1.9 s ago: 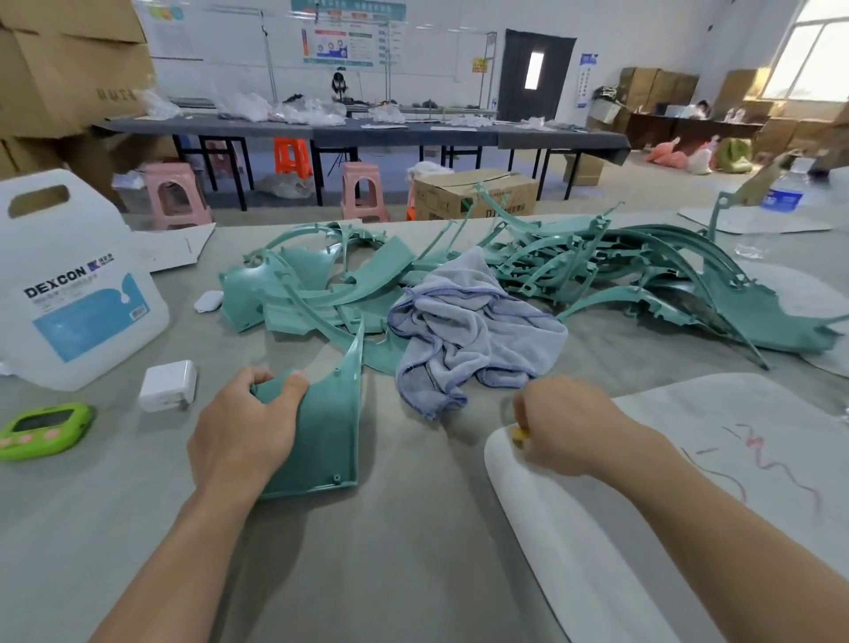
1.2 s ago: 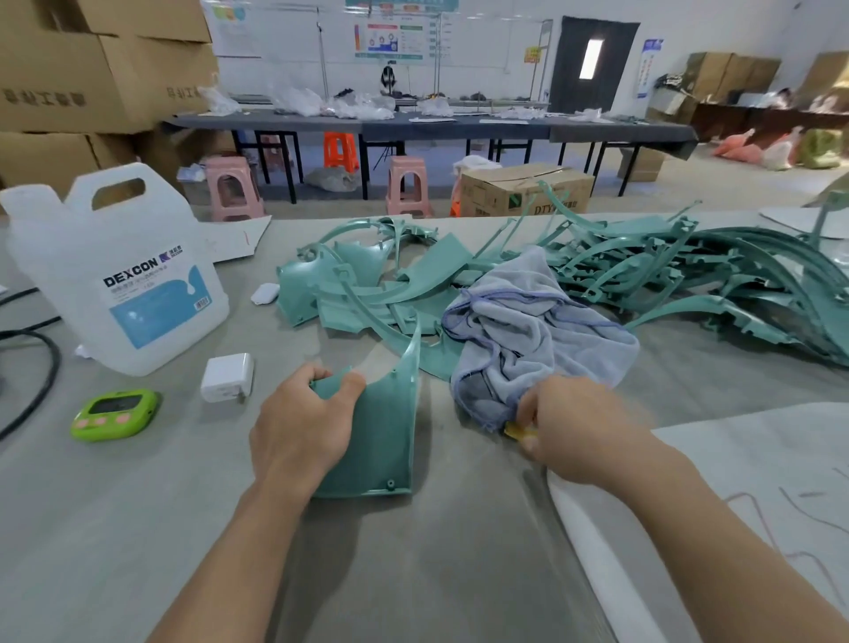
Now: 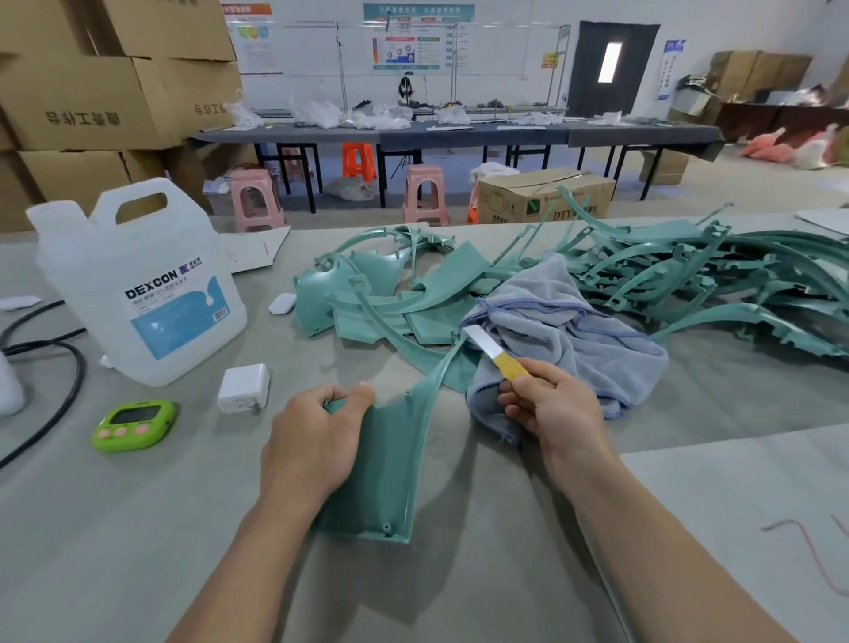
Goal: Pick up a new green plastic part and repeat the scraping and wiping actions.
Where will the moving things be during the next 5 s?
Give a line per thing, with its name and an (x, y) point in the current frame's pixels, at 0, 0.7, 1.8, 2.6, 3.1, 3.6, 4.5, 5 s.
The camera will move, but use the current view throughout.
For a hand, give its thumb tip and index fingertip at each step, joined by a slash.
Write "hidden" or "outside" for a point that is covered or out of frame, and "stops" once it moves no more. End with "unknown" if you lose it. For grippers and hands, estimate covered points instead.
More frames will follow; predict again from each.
green plastic part with long thin arm: (385, 457) (373, 468) (371, 458) (366, 451) (367, 442) (370, 444) (342, 422) (365, 439)
yellow-handled knife: (501, 358) (511, 354) (459, 379) (498, 350) (440, 397) (444, 380) (416, 452) (427, 406)
left hand: (360, 381)/(356, 409) (362, 387)/(334, 426) (350, 383)/(325, 422) (345, 383)/(315, 424) (326, 371)/(332, 400) (335, 368)/(325, 420) (294, 362)/(308, 400) (326, 362)/(328, 399)
right hand: (516, 381)/(506, 367) (523, 379)/(506, 380) (472, 399)/(459, 407) (505, 382)/(499, 402) (451, 428)/(450, 434) (454, 410)/(450, 428) (430, 459)/(413, 448) (441, 433)/(425, 437)

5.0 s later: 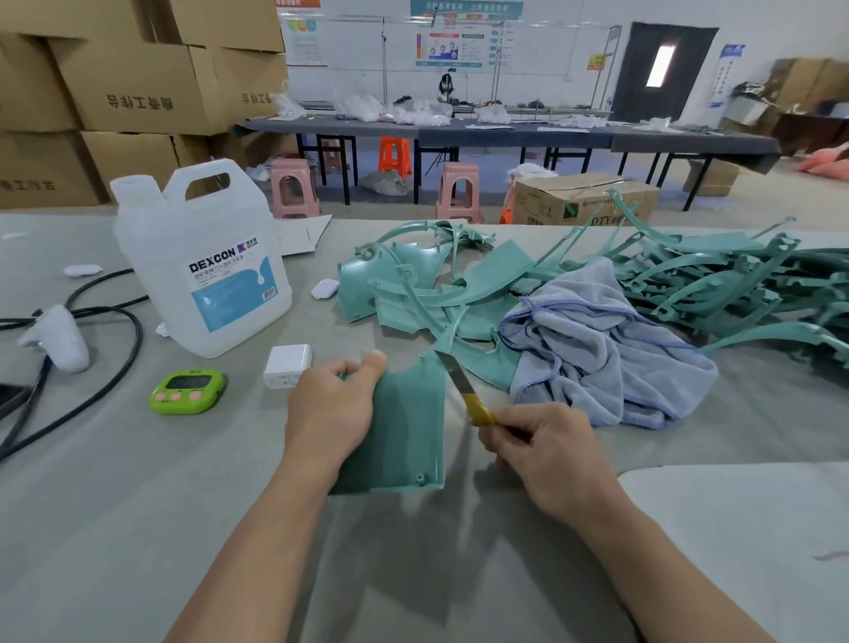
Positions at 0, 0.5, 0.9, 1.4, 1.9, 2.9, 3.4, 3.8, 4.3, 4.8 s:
green plastic part with long thin arm: (406, 424) (406, 429) (427, 401) (459, 388) (457, 399) (461, 400) (459, 399) (453, 400) (459, 364) (460, 365)
yellow-handled knife: (471, 398) (483, 393) (547, 351) (496, 391) (483, 407) (496, 410) (532, 395) (529, 391) (503, 378) (486, 388)
left hand: (375, 346)/(373, 383) (379, 350)/(381, 376) (394, 339)/(386, 348) (458, 401)/(447, 388) (446, 434)/(436, 424) (452, 422)/(439, 414) (446, 429)/(437, 418) (441, 423)/(433, 414) (437, 364)/(437, 346) (463, 383)/(442, 349)
right hand: (482, 426)/(469, 428) (492, 421)/(491, 436) (552, 384)/(548, 414) (510, 410)/(514, 437) (500, 426)/(508, 450) (499, 425)/(510, 450) (529, 412)/(539, 441) (535, 406)/(537, 432) (512, 405)/(520, 441) (491, 418)/(503, 438)

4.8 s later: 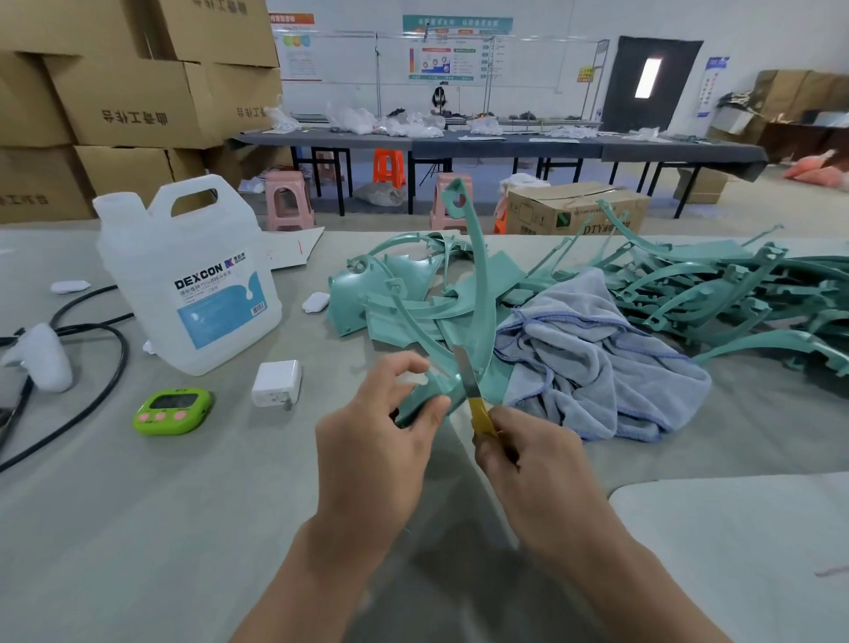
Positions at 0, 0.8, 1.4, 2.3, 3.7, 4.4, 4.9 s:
green plastic part with long thin arm: (448, 382) (378, 367) (377, 369) (431, 396) (418, 410) (401, 374) (403, 371)
yellow-handled knife: (476, 404) (481, 413) (478, 418) (496, 394) (529, 379) (477, 408) (490, 396)
left hand: (452, 400)/(430, 367) (435, 433)/(442, 420) (431, 434)/(442, 419) (426, 418)/(417, 396) (399, 403)/(395, 396) (389, 392)/(379, 373) (388, 388)/(381, 376)
right hand: (481, 436)/(495, 457) (495, 441)/(511, 464) (489, 445)/(506, 471) (492, 426)/(508, 454) (514, 414)/(496, 418) (475, 444)/(463, 450) (483, 431)/(470, 437)

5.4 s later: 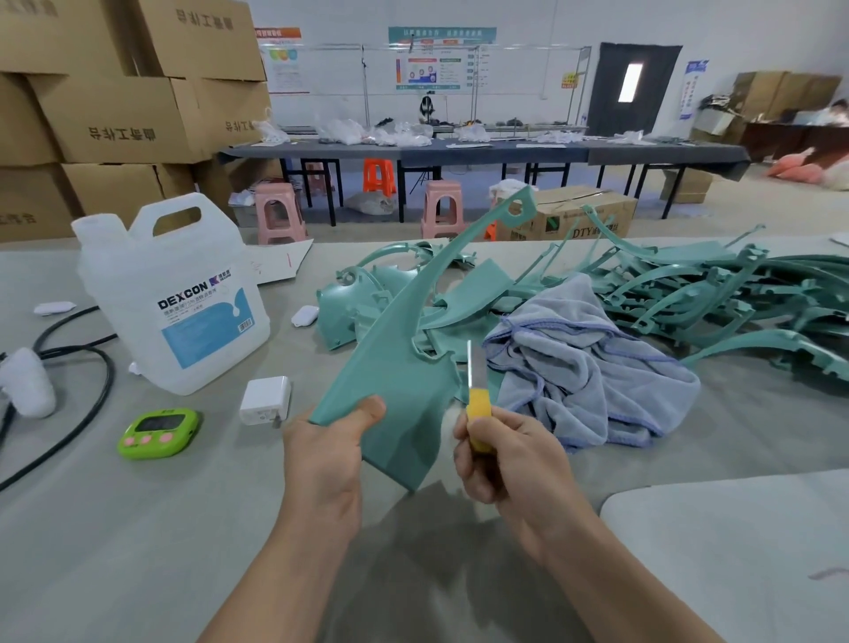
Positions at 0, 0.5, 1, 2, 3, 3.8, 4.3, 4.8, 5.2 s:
green plastic part with long thin arm: (395, 384) (391, 377) (383, 375) (350, 367) (354, 364) (355, 363) (375, 379) (427, 478) (475, 399)
yellow-handled knife: (478, 395) (466, 412) (458, 438) (459, 444) (441, 468) (438, 465) (513, 409) (529, 399) (584, 392)
left hand: (385, 400)/(379, 380) (374, 396)/(370, 380) (368, 394)/(365, 368) (335, 383)/(332, 366) (336, 379)/(339, 352) (338, 377)/(337, 350) (358, 384)/(350, 365) (420, 418)/(420, 423) (422, 406)/(457, 382)
right hand: (468, 439)/(455, 442) (457, 446)/(448, 457) (452, 471)/(448, 486) (448, 485)/(438, 506) (430, 490)/(426, 515) (427, 490)/(423, 510) (493, 431)/(488, 445) (505, 426)/(475, 428) (548, 390)/(527, 373)

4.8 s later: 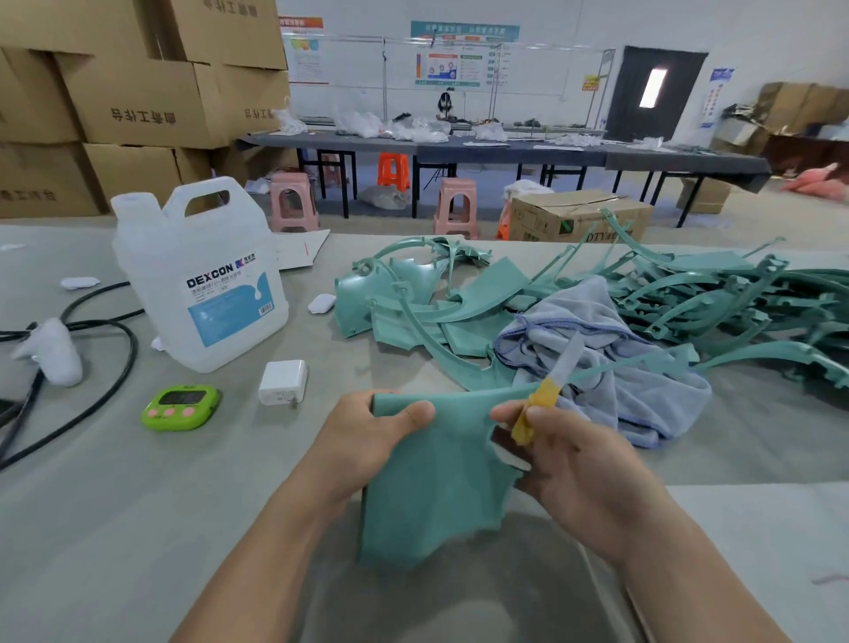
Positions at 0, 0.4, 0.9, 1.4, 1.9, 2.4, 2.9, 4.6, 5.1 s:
green plastic part with long thin arm: (442, 464) (491, 391) (380, 332) (429, 340) (424, 401) (438, 388) (404, 374) (393, 404) (415, 488)
yellow-handled knife: (545, 392) (598, 391) (543, 392) (534, 393) (523, 404) (507, 407) (472, 491) hidden (618, 422)
blue-grey cloth: (598, 361) (598, 361) (598, 361) (598, 361) (598, 361) (598, 361) (598, 361) (509, 307) (374, 408)
left hand: (436, 407)/(436, 411) (445, 391)/(476, 372) (383, 361)/(375, 340) (391, 358)/(400, 327) (394, 429)/(418, 397) (394, 423)/(429, 389) (358, 411)/(391, 368) (343, 368)/(371, 366) (336, 401)/(362, 392)
right hand: (520, 418)/(491, 418) (562, 387)/(542, 370) (518, 419)/(492, 419) (520, 425)/(494, 426) (513, 425)/(498, 444) (503, 418)/(504, 443) (478, 494)/(448, 491) (515, 287)/(490, 262) (375, 419)/(358, 394)

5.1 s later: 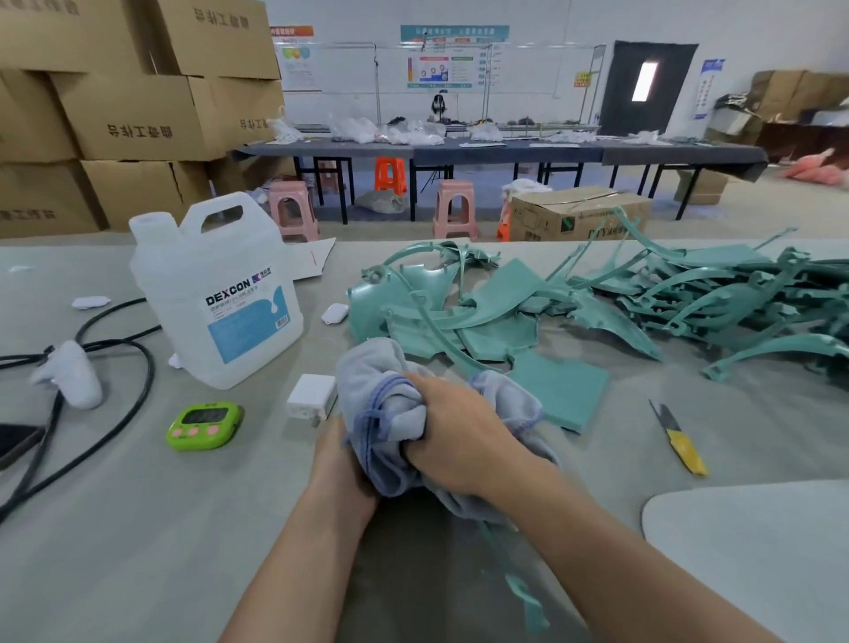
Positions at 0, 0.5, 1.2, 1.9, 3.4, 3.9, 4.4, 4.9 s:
green plastic part with long thin arm: (444, 497) (397, 458) (393, 403) (329, 368) (512, 350) (505, 345) (497, 341) (404, 373)
blue-grey cloth: (411, 422) (444, 405) (494, 556) (636, 465) (669, 450) stops
left hand: (359, 412)/(385, 402) (377, 396)/(392, 400) (345, 381)/(357, 378) (283, 365)/(310, 365) (499, 439)/(494, 425) (497, 444)/(485, 440) (482, 404)/(476, 432) (397, 388)/(394, 384)
right hand: (404, 430)/(385, 406) (433, 396)/(433, 366) (496, 553)/(495, 548) (509, 430)/(491, 328) (514, 389)/(497, 373) (502, 394)/(488, 385) (486, 401)/(475, 390) (426, 436)/(441, 421)

